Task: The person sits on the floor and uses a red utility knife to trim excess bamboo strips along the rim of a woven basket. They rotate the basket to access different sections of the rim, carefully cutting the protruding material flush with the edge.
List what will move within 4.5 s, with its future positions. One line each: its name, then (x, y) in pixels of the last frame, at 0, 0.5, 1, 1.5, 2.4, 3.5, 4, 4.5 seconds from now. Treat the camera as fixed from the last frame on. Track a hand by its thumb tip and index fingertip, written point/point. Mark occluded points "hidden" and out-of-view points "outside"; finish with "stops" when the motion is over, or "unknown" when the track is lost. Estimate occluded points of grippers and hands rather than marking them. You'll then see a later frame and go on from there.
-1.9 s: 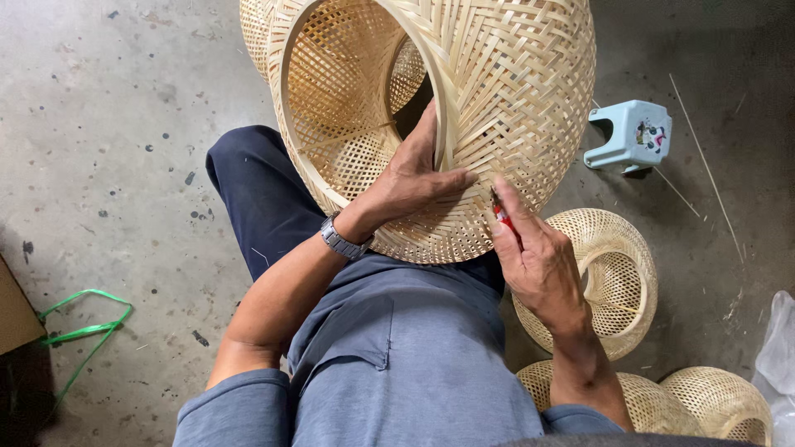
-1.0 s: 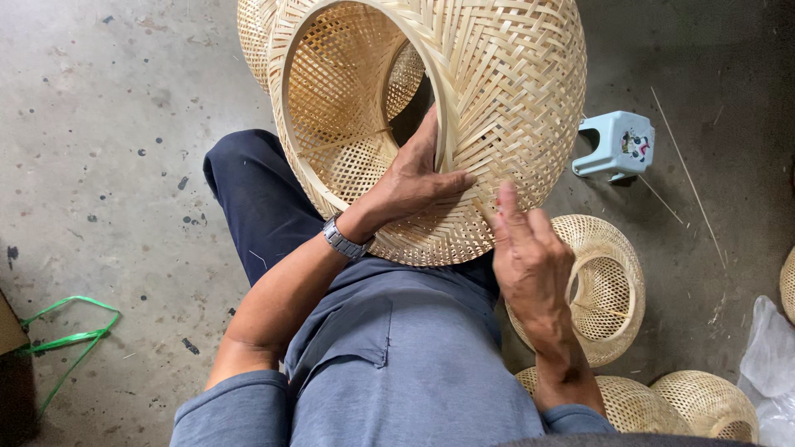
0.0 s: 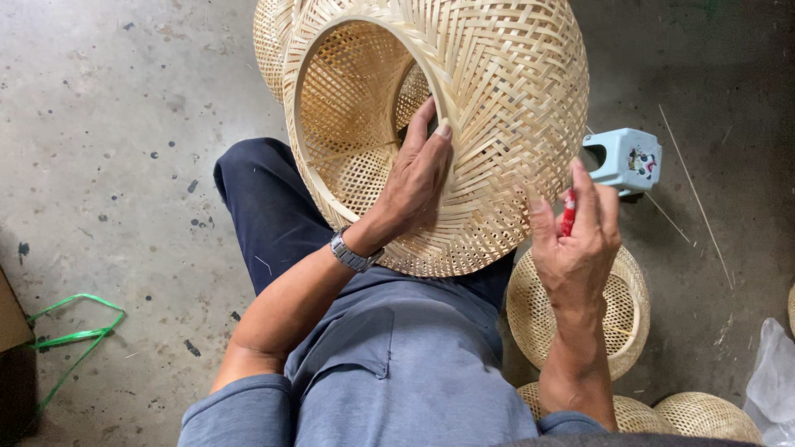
red-labelled knife with wooden handle: (568, 217) (558, 233) (535, 216) (521, 210) (509, 217) (516, 194) (507, 196) (636, 141)
left hand: (442, 132)/(445, 98) (477, 172)/(468, 97) (479, 201)/(475, 128) (478, 206)/(470, 136) (475, 201)/(471, 132) (463, 198)/(478, 141) (466, 198)/(482, 137) (479, 192)/(480, 158)
right hand: (532, 197)/(570, 160) (546, 227)/(562, 194) (532, 237)/(542, 182) (522, 232)/(530, 199) (513, 237)/(514, 203) (517, 193)/(515, 178) (515, 180)/(514, 166) (585, 143)/(627, 104)

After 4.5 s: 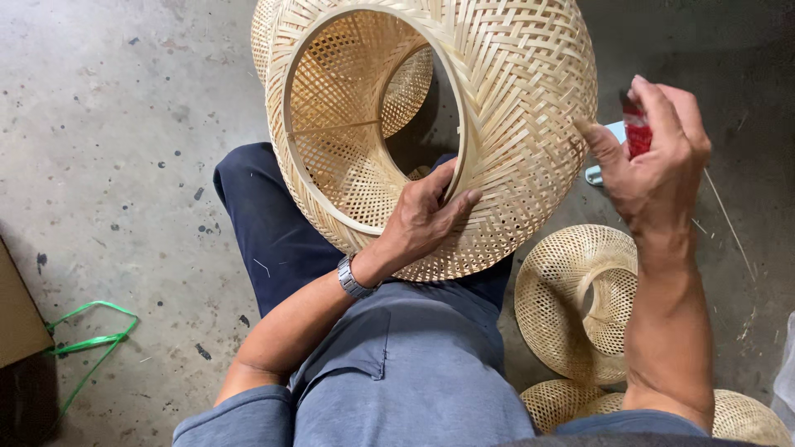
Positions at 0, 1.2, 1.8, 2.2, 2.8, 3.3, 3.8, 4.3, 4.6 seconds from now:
large woven bamboo basket: (431, 122) (446, 107) (447, 104) (450, 100) (440, 126) (470, 133) (452, 132) (443, 131) (438, 130)
red-labelled knife with wooden handle: (637, 137) (603, 203) (597, 213) (598, 214) (600, 228) (553, 221) (522, 217) (523, 207) (530, 223)
left hand: (476, 194)/(476, 159) (454, 39)/(474, 31) (462, 49)/(485, 23) (469, 71)/(491, 52) (477, 147)/(485, 45) (473, 206)/(486, 120) (473, 208)/(485, 118) (477, 213)/(487, 124) (475, 209)/(482, 124)
right hand: (584, 141)/(627, 99) (565, 192)/(576, 163) (557, 202)/(582, 169) (566, 202)/(584, 174) (563, 205)/(594, 174) (546, 240)/(548, 184) (521, 240)/(539, 204) (524, 221)/(552, 216) (526, 240)/(537, 202)

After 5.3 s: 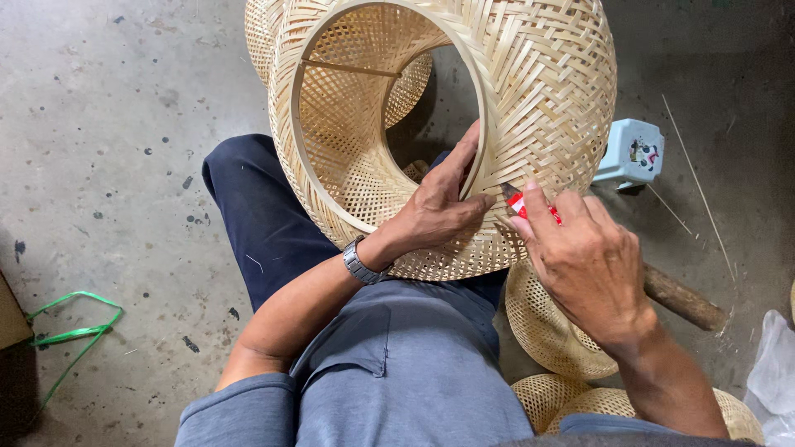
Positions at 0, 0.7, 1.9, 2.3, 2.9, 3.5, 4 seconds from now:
red-labelled knife with wooden handle: (520, 206) (516, 218) (534, 201) (555, 206) (529, 206) (525, 193) (528, 200)
left hand: (487, 204)/(495, 117) (450, 138)/(496, 117) (484, 194)/(491, 124) (487, 191)/(480, 120) (487, 192)/(481, 117) (487, 192)/(484, 119) (464, 109)/(498, 122)
right hand: (512, 229)/(528, 181) (515, 237)/(523, 203) (506, 210)/(514, 182) (521, 208)/(526, 173) (511, 215)/(506, 176) (507, 205)/(507, 179) (509, 212)/(511, 182)

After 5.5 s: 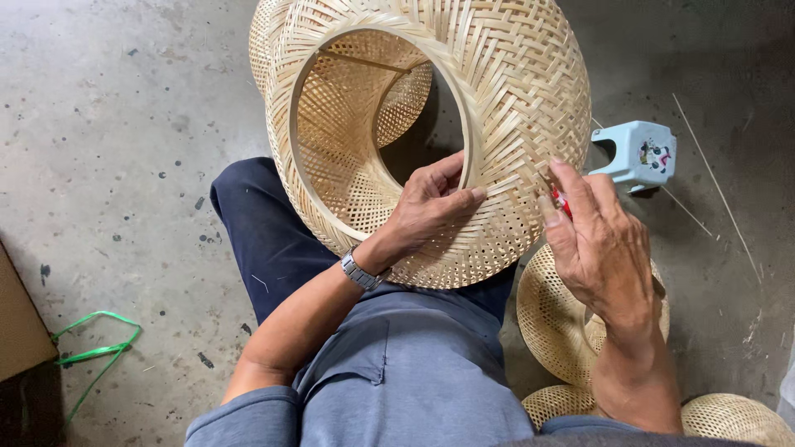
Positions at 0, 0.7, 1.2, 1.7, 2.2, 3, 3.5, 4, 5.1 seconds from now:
red-labelled knife with wooden handle: (562, 204) (526, 205) (517, 201) (509, 195) (507, 179) (521, 200) (520, 199) (520, 199) (605, 138)
left hand: (483, 192)/(495, 160) (476, 198)/(490, 169) (476, 202)/(488, 166) (478, 200)/(490, 164) (479, 196)/(488, 163) (474, 199)/(484, 164) (444, 195)/(478, 165) (437, 171)/(475, 155) (424, 96)/(443, 83)
right hand: (550, 209)/(560, 164) (521, 228)/(522, 180) (512, 218)/(518, 173) (515, 212)/(505, 182) (529, 185)/(504, 166) (506, 224)/(501, 185) (503, 225)/(495, 187) (497, 226)/(489, 189) (542, 147)/(565, 89)

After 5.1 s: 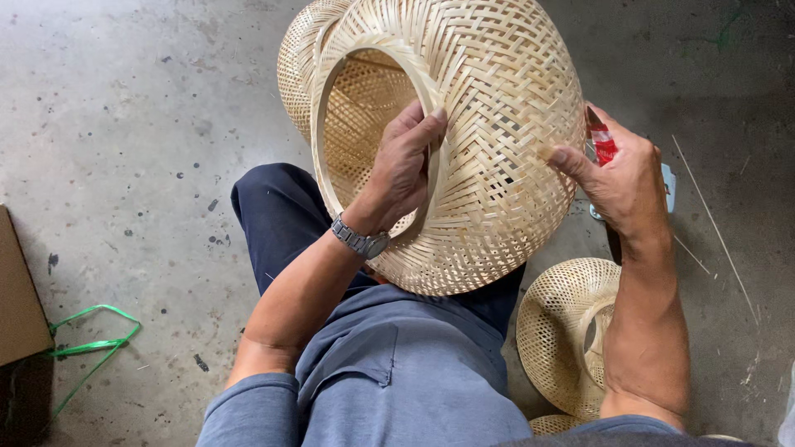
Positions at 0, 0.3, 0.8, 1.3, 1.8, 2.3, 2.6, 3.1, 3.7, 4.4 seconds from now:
large woven bamboo basket: (447, 140) (443, 125) (442, 141) (437, 139) (432, 137) (444, 136) (445, 135) (438, 137) stops
red-labelled knife with wooden handle: (605, 149) (595, 170) (544, 206) (549, 198) (562, 205) (536, 190) (555, 197) (622, 135) (530, 198) (619, 149)
left hand: (438, 109)/(455, 99) (442, 118)/(459, 95) (444, 132)/(451, 109) (444, 137)/(451, 115) (445, 135)/(449, 116) (456, 133)/(463, 113) (456, 136)/(463, 115) (449, 136)/(456, 113) (451, 138)/(455, 123) (443, 136)/(448, 118)
right hand: (545, 154)/(568, 106) (571, 162)/(599, 115) (525, 219)/(538, 156) (512, 209)/(508, 172) (535, 198)/(535, 155) (530, 206)/(514, 147) (527, 206)/(502, 162) (613, 139)/(618, 109) (516, 214)/(521, 147) (609, 147)/(631, 107)

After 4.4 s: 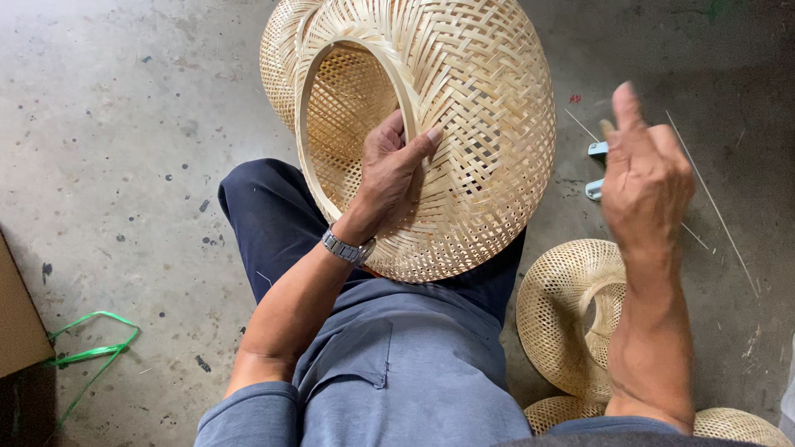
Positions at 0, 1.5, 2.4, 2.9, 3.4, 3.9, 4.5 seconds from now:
red-labelled knife with wooden handle: (615, 139) (525, 170) (541, 173) (522, 168) (537, 195) (608, 193) (540, 178)
left hand: (435, 132)/(440, 114) (446, 141)/(449, 126) (448, 142)/(450, 128) (449, 142)/(449, 128) (445, 142)/(446, 129) (447, 154)/(452, 114) (457, 171)/(457, 110)
right hand: (605, 138)/(626, 96) (510, 187)/(524, 123) (521, 185)/(543, 126) (512, 184)/(520, 131) (502, 180)/(504, 141) (576, 171)/(584, 172) (497, 201)/(505, 154)

